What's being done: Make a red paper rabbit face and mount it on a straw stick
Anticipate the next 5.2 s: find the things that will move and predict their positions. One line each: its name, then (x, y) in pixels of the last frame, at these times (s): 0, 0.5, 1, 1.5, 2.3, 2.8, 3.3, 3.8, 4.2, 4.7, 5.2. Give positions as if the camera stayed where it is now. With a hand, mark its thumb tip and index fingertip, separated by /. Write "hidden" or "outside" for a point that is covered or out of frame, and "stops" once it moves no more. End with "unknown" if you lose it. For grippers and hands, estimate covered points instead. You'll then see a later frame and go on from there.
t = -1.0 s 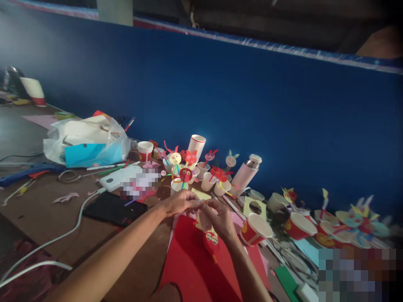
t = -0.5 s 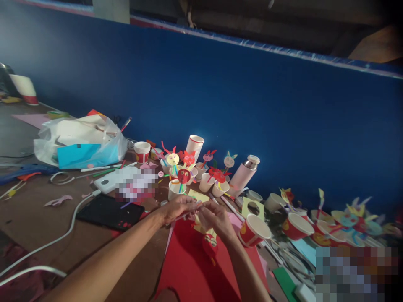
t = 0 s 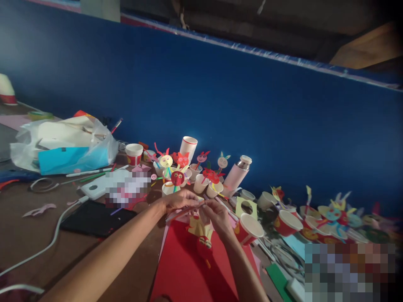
pink straws: (186, 210) (189, 217) (187, 222) (187, 224) (187, 224) (201, 216) (197, 209) (197, 208) (195, 211) (190, 219) (190, 220)
left hand: (202, 204)/(201, 209) (204, 208)/(203, 212) (205, 214)/(203, 218) (204, 215)/(202, 220) (203, 217)/(200, 225) (207, 221)/(207, 219) (207, 209)/(205, 212) stops
right hand: (203, 205)/(201, 208) (206, 209)/(204, 211) (206, 216)/(203, 215) (207, 218)/(204, 218) (207, 221)/(205, 213) (211, 216)/(209, 218) (211, 218)/(212, 207) (210, 216)/(212, 211) (213, 216)/(213, 208) (213, 217)/(212, 210) (209, 218)/(211, 209)

